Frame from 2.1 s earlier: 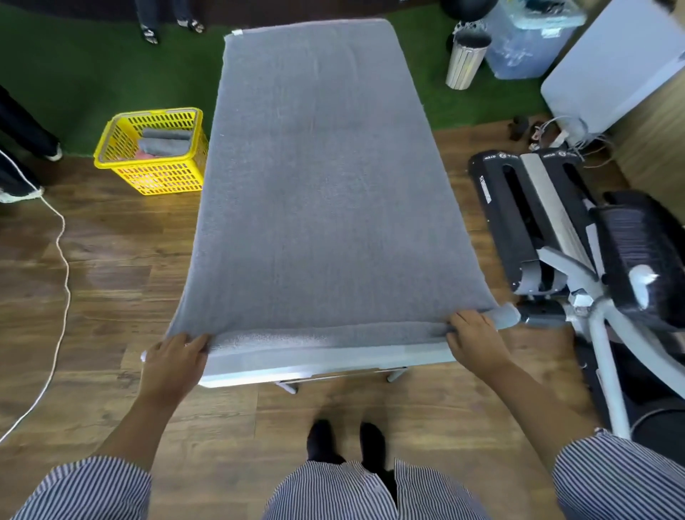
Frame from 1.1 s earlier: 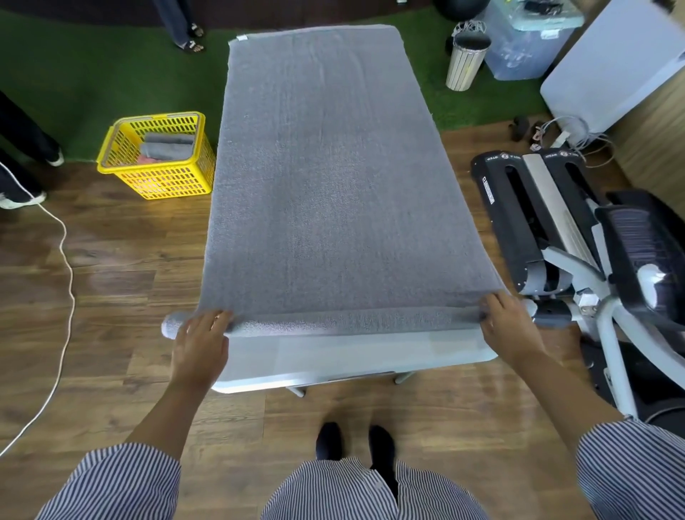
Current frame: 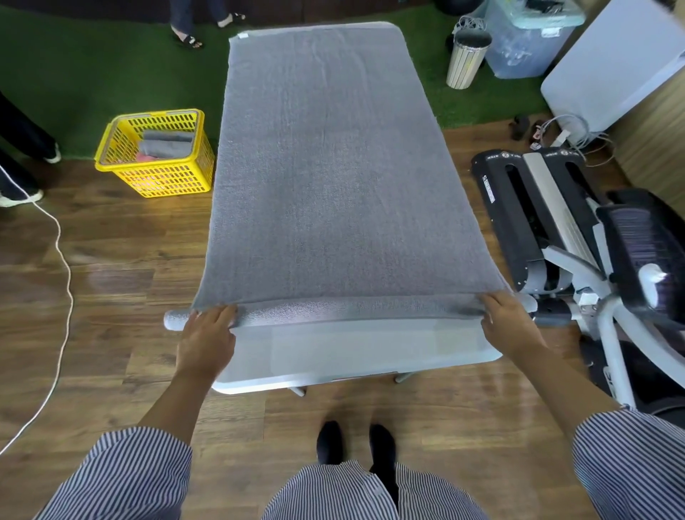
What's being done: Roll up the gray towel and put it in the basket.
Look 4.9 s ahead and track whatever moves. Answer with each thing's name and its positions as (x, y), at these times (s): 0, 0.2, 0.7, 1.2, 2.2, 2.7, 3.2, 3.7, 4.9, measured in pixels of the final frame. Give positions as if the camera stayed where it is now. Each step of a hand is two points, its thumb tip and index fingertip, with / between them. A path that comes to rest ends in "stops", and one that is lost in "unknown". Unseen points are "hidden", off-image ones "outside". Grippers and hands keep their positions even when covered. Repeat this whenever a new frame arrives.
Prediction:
gray towel: (332, 191) (331, 194) (332, 197) (333, 200) (333, 198) (334, 201) (333, 208) (332, 202) (333, 216)
left hand: (221, 337)/(228, 322) (225, 337)/(227, 340) (224, 345)/(225, 331) (217, 340)/(217, 331) (237, 336)/(239, 322) (236, 336)/(249, 316) (245, 334)/(246, 332) (239, 336)/(235, 318) (239, 335)/(242, 322)
right hand: (496, 327)/(488, 312) (492, 322)/(489, 319) (502, 334)/(493, 322) (505, 325)/(497, 318) (494, 331)/(487, 315) (500, 321)/(486, 308) (483, 317)/(480, 314) (481, 322)/(477, 307) (488, 318)/(486, 320)

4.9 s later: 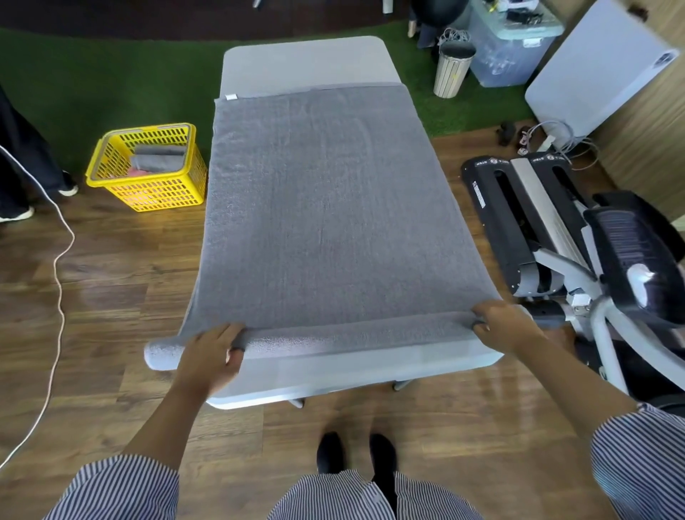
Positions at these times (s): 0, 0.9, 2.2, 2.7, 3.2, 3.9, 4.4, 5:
gray towel: (326, 227) (328, 229) (327, 233) (328, 234) (330, 241) stops
left hand: (235, 349)/(237, 336) (214, 350)/(218, 333) (213, 369)/(213, 355) (211, 370)/(204, 348) (204, 359)/(211, 343) (213, 353)/(218, 337) (222, 363)/(224, 355) (217, 368)/(220, 339)
right hand: (482, 323)/(480, 326) (485, 322)/(477, 316) (485, 331)/(482, 333) (489, 329)/(481, 313) (498, 318)/(483, 311) (491, 320)/(477, 310) (482, 327)/(477, 319) (480, 330)/(470, 307)

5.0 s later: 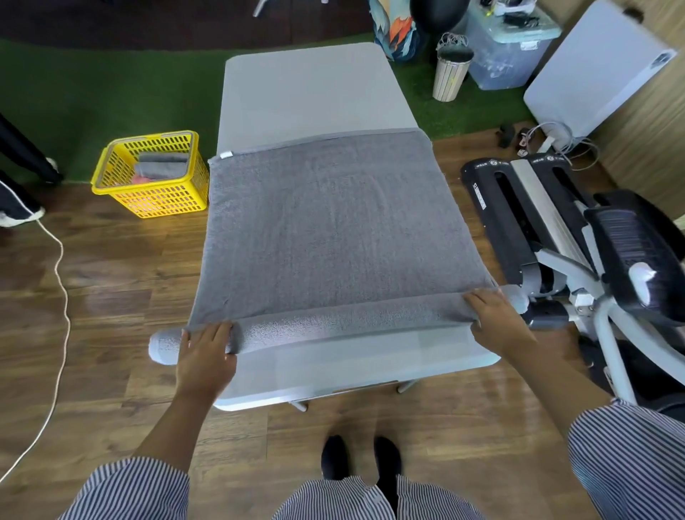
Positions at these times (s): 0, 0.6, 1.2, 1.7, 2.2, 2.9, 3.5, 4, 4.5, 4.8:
gray towel: (333, 244) (334, 249) (335, 259) (337, 265) (336, 263) (337, 266) (337, 272) (337, 280) (338, 291) (337, 292)
left hand: (222, 370)/(224, 342) (239, 359)/(244, 327) (251, 346)/(250, 331) (252, 345)/(253, 333) (256, 355)/(258, 338) (230, 364)/(243, 333) (232, 361)/(237, 330) (233, 350)/(236, 323) (238, 353)/(240, 337) (247, 361)/(241, 339)
right hand: (481, 329)/(471, 307) (472, 325)/(464, 302) (463, 322)/(449, 305) (452, 321)/(447, 312) (457, 323)/(450, 307) (489, 326)/(470, 301) (474, 324)/(466, 298) (477, 311)/(467, 294) (473, 319)/(464, 312) (468, 330)/(460, 299)

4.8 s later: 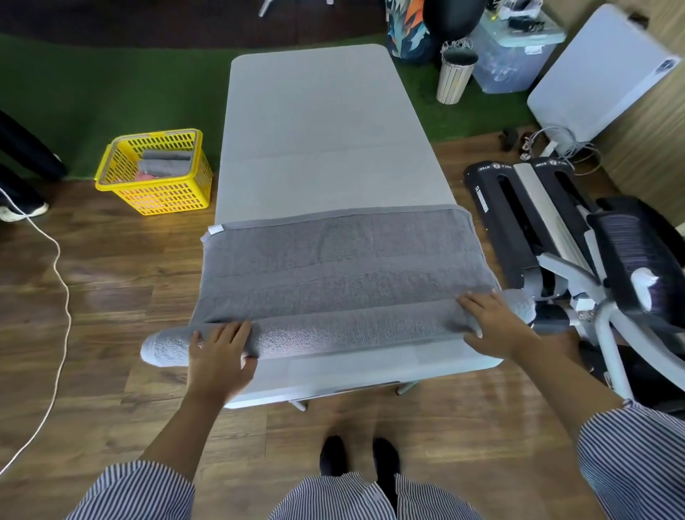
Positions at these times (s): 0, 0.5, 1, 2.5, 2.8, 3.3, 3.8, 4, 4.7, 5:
gray towel: (340, 292) (340, 287) (342, 300) (346, 322) (343, 313) (341, 321) (337, 309) (336, 308) (350, 308) (348, 308)
left hand: (250, 359)/(244, 337) (247, 350)/(244, 326) (242, 348)/(243, 330) (250, 343)/(252, 326) (260, 360)/(254, 329) (251, 339)/(251, 320) (253, 335)/(256, 312) (254, 348)/(258, 314) (268, 276)/(290, 252) (250, 270)/(275, 244)
right hand: (470, 332)/(462, 301) (478, 311)/(463, 293) (473, 312)/(464, 300) (465, 316)/(466, 312) (457, 326)/(453, 300) (469, 310)/(463, 304) (458, 299)/(447, 278) (447, 313)/(441, 274) (409, 237)/(406, 227) (388, 239)/(415, 220)

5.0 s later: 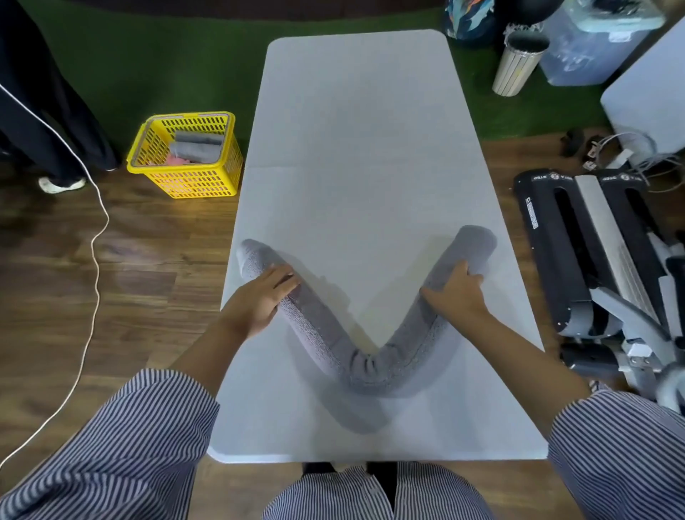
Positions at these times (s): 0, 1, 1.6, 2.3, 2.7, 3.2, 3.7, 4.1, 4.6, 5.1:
gray towel: (369, 368) (305, 316) (320, 324) (318, 324) (215, 328) (41, 360) (48, 234) (68, 179) (98, 131) (145, 110)
left hand: (264, 309)/(294, 281) (283, 332)/(291, 271) (281, 365)/(294, 285) (285, 361)/(296, 291) (176, 366)/(175, 302) outside (5, 254)/outside (31, 188)/(32, 149) (64, 133)/(73, 105) (112, 111)/(122, 92)
right hand: (426, 290)/(461, 268) (291, 357)/(324, 274) (350, 369)/(329, 280) (345, 343)/(318, 285) (237, 343)/(207, 293) (73, 371)/(35, 320) (68, 242)/(47, 198) (77, 184)/(69, 145) (97, 134)/(102, 105) (144, 105)/(157, 90)

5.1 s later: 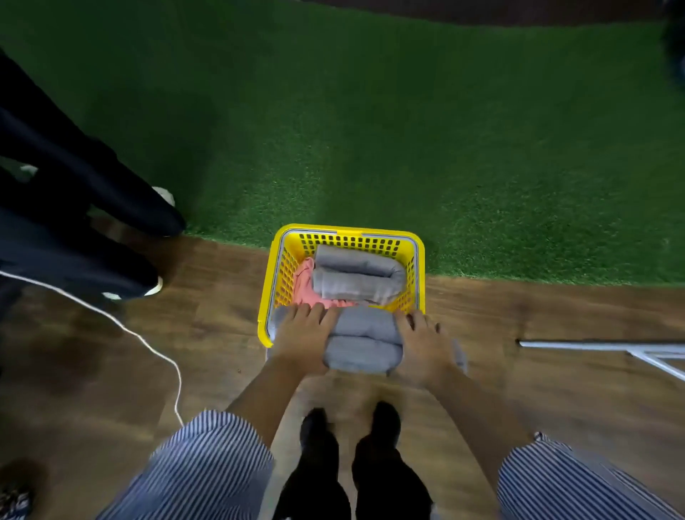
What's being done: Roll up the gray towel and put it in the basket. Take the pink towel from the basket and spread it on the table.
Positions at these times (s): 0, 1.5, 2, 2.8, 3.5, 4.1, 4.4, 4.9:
gray towel: (364, 340) (361, 276) stops
pink towel: (307, 289) (329, 312) (313, 306) (265, 197) (308, 47) (421, 206) (500, 277) (462, 240)
left hand: (317, 371)/(327, 311) (321, 323)/(320, 317) (302, 281)/(299, 285) outside unknown
right hand: (385, 362)/(394, 306) (339, 315)/(335, 308) (326, 276)/(323, 273) outside outside unknown

